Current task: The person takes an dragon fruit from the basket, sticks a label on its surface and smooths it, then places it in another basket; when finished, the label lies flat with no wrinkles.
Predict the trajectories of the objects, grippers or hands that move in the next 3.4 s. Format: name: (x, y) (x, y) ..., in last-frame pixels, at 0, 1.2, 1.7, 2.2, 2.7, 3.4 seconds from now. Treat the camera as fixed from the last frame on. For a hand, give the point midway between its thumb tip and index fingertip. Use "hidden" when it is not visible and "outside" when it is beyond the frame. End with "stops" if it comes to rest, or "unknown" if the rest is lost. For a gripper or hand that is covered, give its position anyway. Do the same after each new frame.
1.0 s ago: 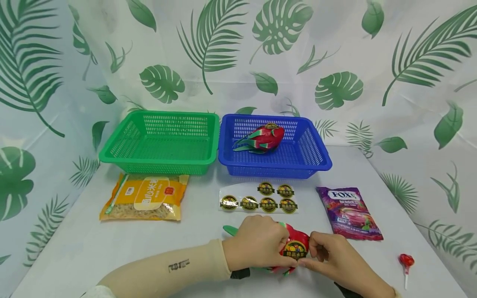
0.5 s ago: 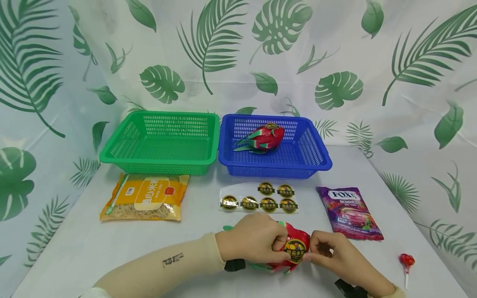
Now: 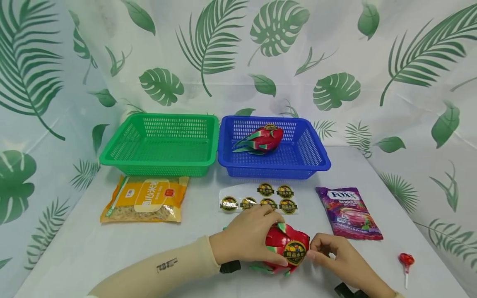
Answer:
red dragon fruit with a round label: (280, 247) (264, 229) (254, 187) (263, 156) (271, 146) (272, 154)
left hand: (293, 242) (274, 223) (264, 181) (273, 150) (283, 140) (281, 150)
right hand: (317, 251) (303, 178) (297, 167) stops

